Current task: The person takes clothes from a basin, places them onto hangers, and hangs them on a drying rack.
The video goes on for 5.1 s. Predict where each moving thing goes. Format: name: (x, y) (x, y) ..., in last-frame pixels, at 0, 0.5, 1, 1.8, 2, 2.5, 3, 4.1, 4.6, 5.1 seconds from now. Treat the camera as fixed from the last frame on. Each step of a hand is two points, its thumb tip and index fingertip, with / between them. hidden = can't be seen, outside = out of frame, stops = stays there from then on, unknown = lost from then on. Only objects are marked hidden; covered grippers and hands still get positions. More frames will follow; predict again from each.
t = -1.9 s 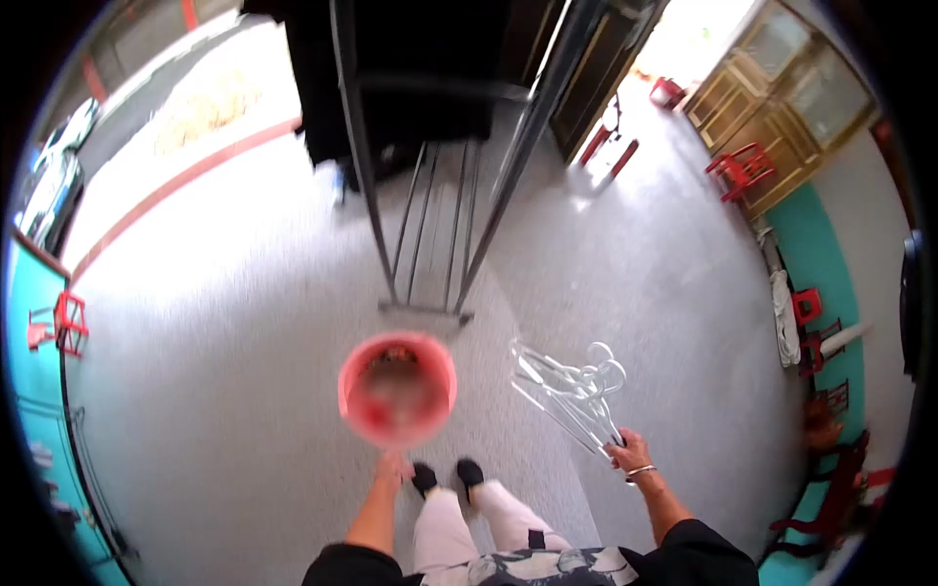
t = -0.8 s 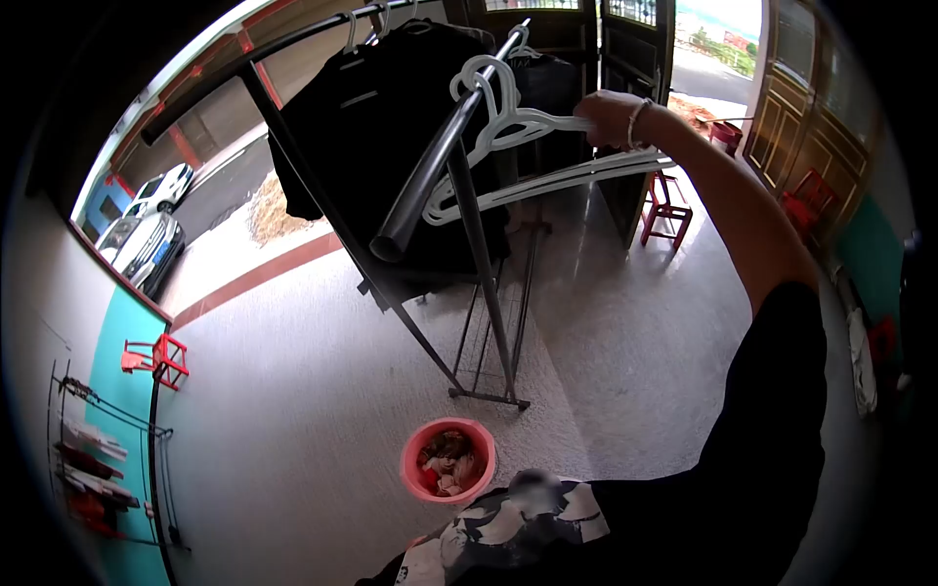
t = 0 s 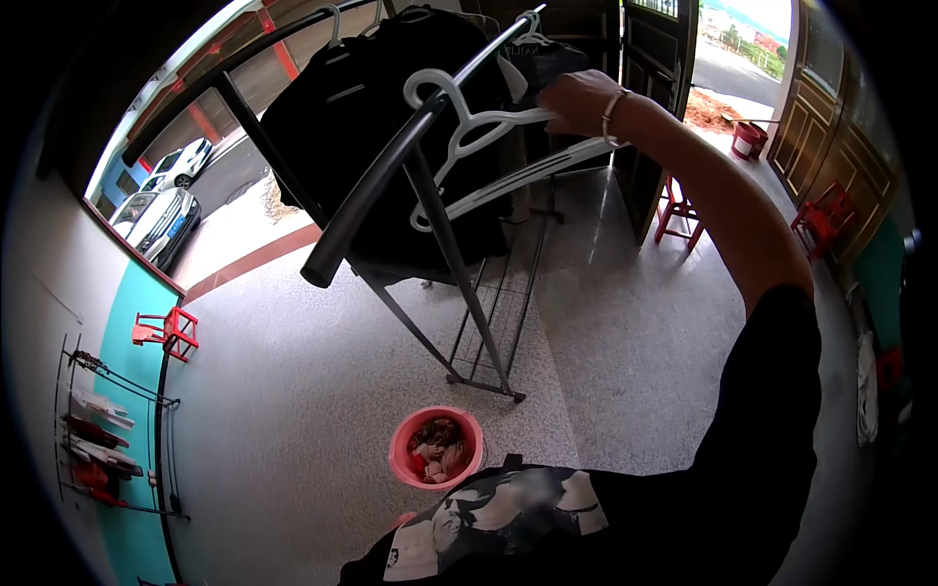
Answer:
bunch of white hangers: (491, 151) (457, 181) (526, 152) stops
peach-pink shorts: (443, 461) (443, 461) (443, 461) (454, 464) (457, 461) (429, 448) (387, 447) (697, 289) (778, 260) (742, 232)
left hand: (417, 522)/(423, 523) (419, 510)/(426, 511) (426, 515)/(432, 514) (474, 570)/(477, 568) (475, 567)/(480, 564) (429, 502)/(439, 500) (352, 447)/(370, 431) (728, 396)/(673, 282) (770, 290)/(759, 271) (727, 207)/(737, 209)
right hand: (551, 124)/(552, 111) (523, 168)/(520, 157) (561, 316)/(553, 296) (465, 452)/(464, 449) (466, 450)/(466, 448) (451, 442)/(432, 434) (416, 450)/(408, 438) (702, 322)/(735, 247) (765, 275)/(781, 233) (709, 142)/(699, 136)

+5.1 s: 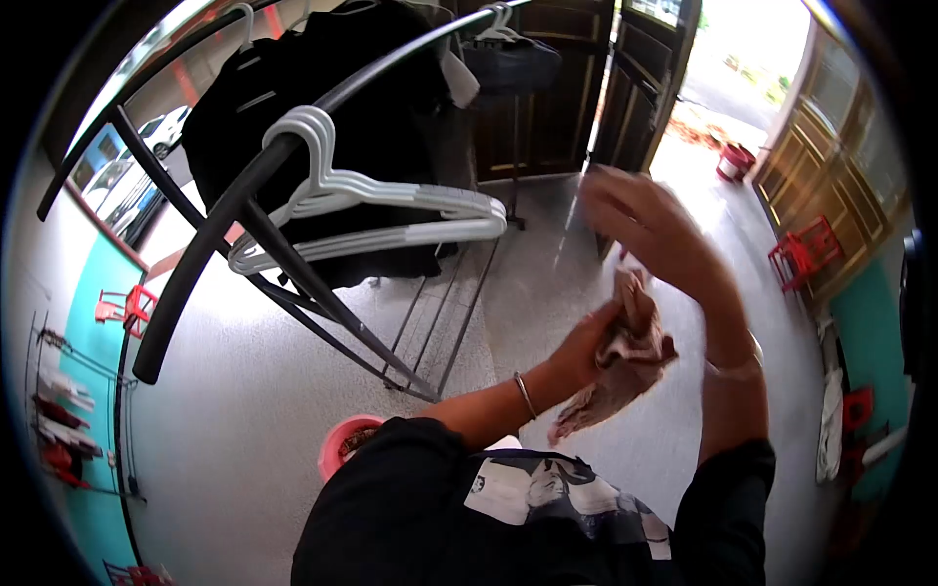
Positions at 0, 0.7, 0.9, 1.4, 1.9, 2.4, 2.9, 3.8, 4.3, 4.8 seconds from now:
white plastic hanger: hidden (360, 126) (487, 126) (666, 167) (724, 147) (734, 150) (763, 186) (735, 158) (726, 123) (766, 183)
peach-pink shorts: (623, 359) (636, 296) (641, 278) (669, 237) (709, 210) (721, 224) (703, 214) (701, 220) (716, 220) (747, 212)
left hand: (624, 308)/(644, 307) (635, 245)/(640, 247) (642, 241)/(640, 242) (666, 181)/(662, 182) (713, 183)/(701, 179) (714, 203)/(707, 213) (629, 131)/(625, 137) (631, 162)/(632, 163) (688, 185)/(688, 181) (749, 153)/(744, 154)
right hand: (591, 228)/(584, 213) (413, 135)/(422, 132) (528, 136)/(537, 138) (676, 204)/(668, 198) (722, 170)/(714, 166) (730, 179)/(726, 174) (762, 192)/(759, 191) (748, 186)/(746, 189) (741, 133)/(737, 133) (774, 209)/(762, 208)

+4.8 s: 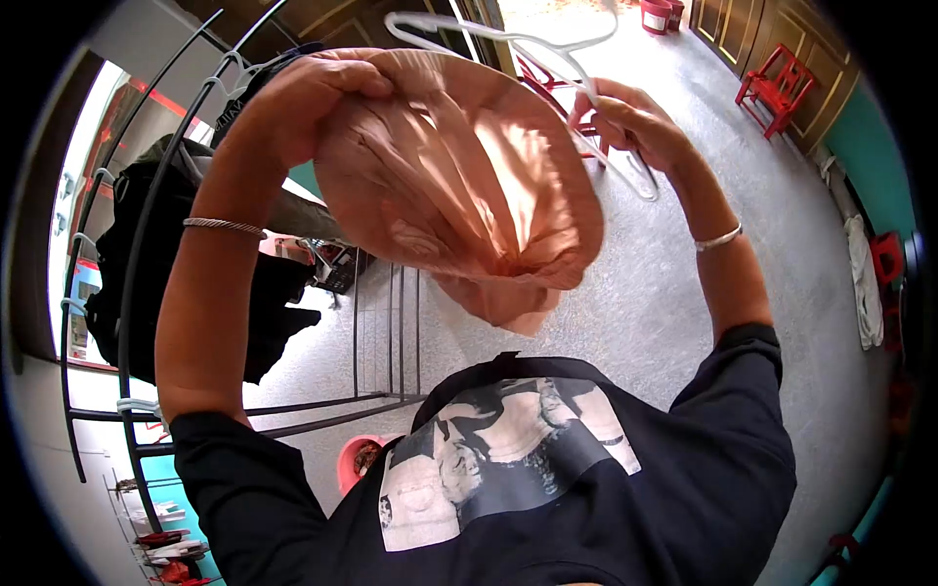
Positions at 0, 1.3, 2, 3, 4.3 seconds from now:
white plastic hanger: (550, 62) (395, 103) (443, 142) (407, 96) (432, 151)
peach-pink shorts: (466, 183) (438, 231) (468, 207) (439, 229) (463, 256)
left hand: (387, 82)/(414, 72) (245, 163)/(247, 156) (309, 150)/(313, 144) (328, 173)/(334, 170) (393, 211)/(401, 221)
right hand: (583, 107)/(573, 109) (448, 105)/(471, 111) (442, 173)/(465, 162) (529, 105)/(508, 94) (485, 177)/(481, 152)

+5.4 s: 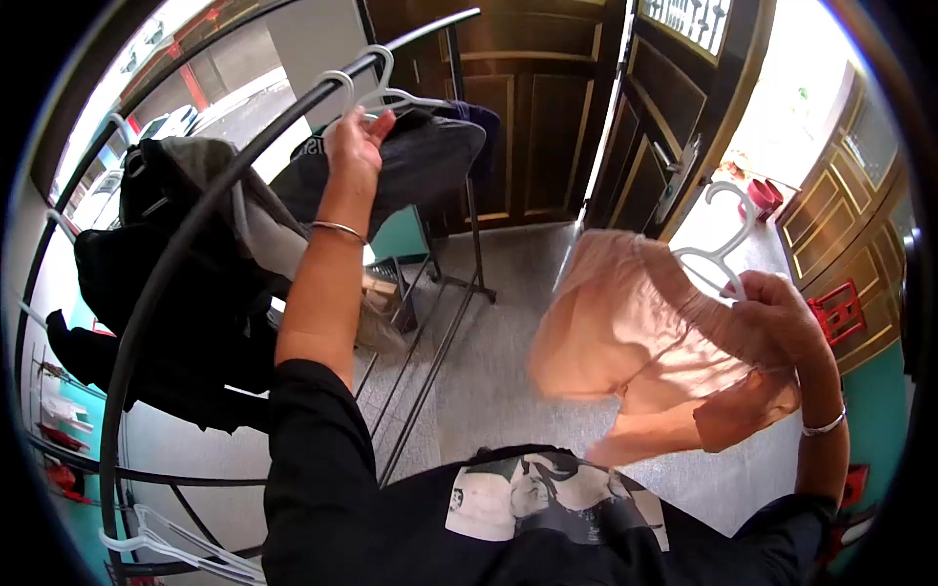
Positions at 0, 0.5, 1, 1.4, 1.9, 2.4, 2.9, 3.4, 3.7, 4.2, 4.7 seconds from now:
white plastic hanger: (714, 261) (715, 216) (710, 203) (717, 194) (730, 157) (751, 94) (725, 71) (752, 73) (746, 65) (739, 54) (732, 46)
peach-pink shorts: (660, 344) (680, 297) (685, 278) (687, 266) (712, 262) (700, 243) (687, 260) (713, 253) (706, 249) (733, 202) (679, 186)
gray and purple underwear on hangers: (403, 158) (413, 163) (406, 162) (412, 175) (353, 342) (304, 403) (321, 397) (278, 402) stops
left hand: (361, 106)/(361, 108) (348, 103)/(354, 104) (353, 98)/(359, 104) (349, 112)/(359, 109) (261, 227)/(266, 224) (196, 351)/(205, 339) (201, 351)/(212, 346) (297, 499)/(270, 476) (505, 347)/(453, 312) (682, 367)/(672, 346) (607, 313)/(617, 313)
right hand: (740, 305)/(729, 296) (747, 257)/(726, 225) (741, 242)/(717, 210) (749, 238)/(723, 206) (794, 210)/(738, 166) (826, 196)/(755, 95) (816, 179)/(741, 62) (811, 168)/(736, 44) (773, 200)/(712, 77) (808, 173)/(770, 82) (798, 157)/(750, 82)

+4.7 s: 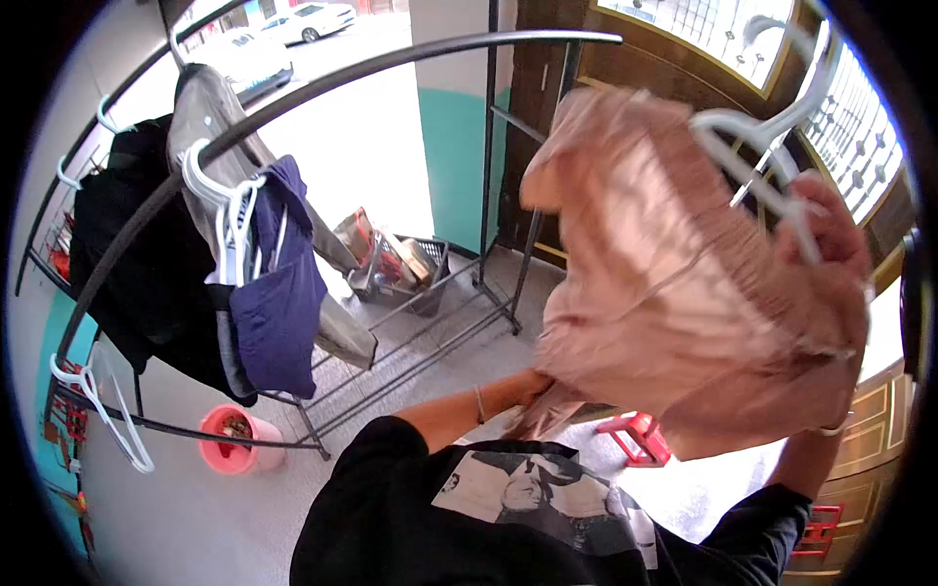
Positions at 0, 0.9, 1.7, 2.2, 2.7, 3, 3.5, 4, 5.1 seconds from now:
white plastic hanger: (762, 139) (385, 44) hidden hidden hidden hidden hidden hidden hidden
peach-pink shorts: (682, 278) (398, 152) (341, 170) (312, 210) (335, 199) (303, 208) (266, 215) (288, 202) (338, 150)
left hand: (575, 369)/(587, 375) (363, 166)/(378, 159) (322, 166)/(323, 170) (368, 226)/(358, 225) (384, 228)/(373, 223) (377, 235)/(364, 231) (367, 259)/(370, 258) (357, 287)/(353, 285) (389, 234)/(362, 210)
right hand: (792, 284)/(776, 189) (419, 68)/(403, 54) (339, 8)/(327, 12) (403, 147)/(398, 146) (412, 234)/(400, 222) (401, 254)/(398, 251) (392, 271)/(389, 266) (423, 257)/(421, 258) (367, 60)/(368, 59)

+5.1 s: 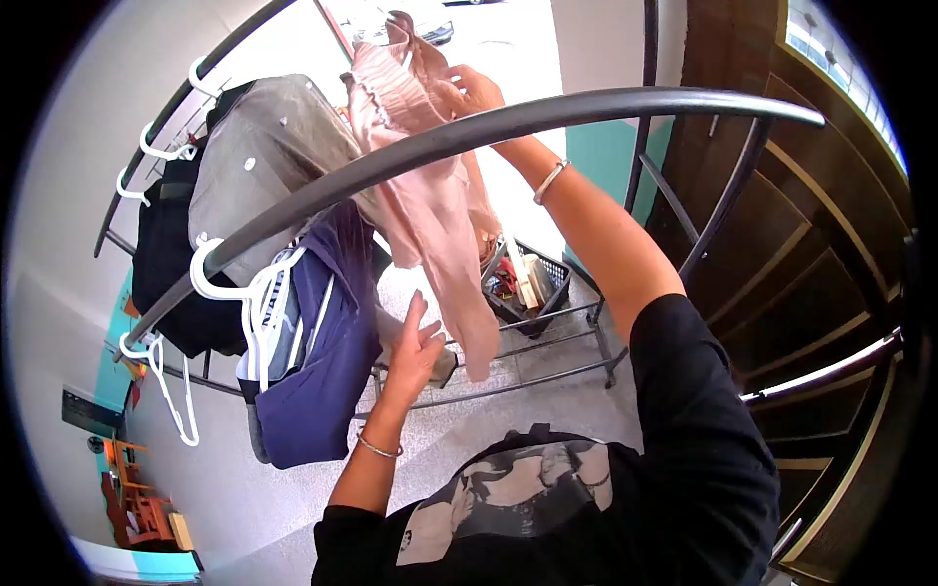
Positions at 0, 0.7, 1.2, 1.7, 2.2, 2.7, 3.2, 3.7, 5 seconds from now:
peach-pink shorts: (425, 183) (474, 222) stops
dark brown door with gold trim: (852, 411) (852, 411) (852, 411) (765, 562) (810, 478) (799, 378) (788, 376) (781, 372) (817, 335)
black metal drying rack: (462, 271) (462, 271) (462, 271) (462, 271) (462, 271) (462, 271) (512, 331) (475, 334) (462, 356)
left hand: (439, 336)/(419, 293) (469, 390)/(475, 365) (491, 458)/(497, 453) (555, 502)/(573, 473) outside/(780, 527) (770, 486)/(796, 421) (664, 160)/(719, 106) (591, 159)/(635, 108) (405, 388)/(546, 351)
right hand: (441, 88)/(450, 80) (503, 136)/(502, 124) (626, 509)/(626, 511) (666, 545)/(677, 551) (644, 528)/(667, 517) (663, 527)/(672, 515) (676, 408)/(679, 385) (680, 394)/(683, 374) (693, 323)/(695, 305)

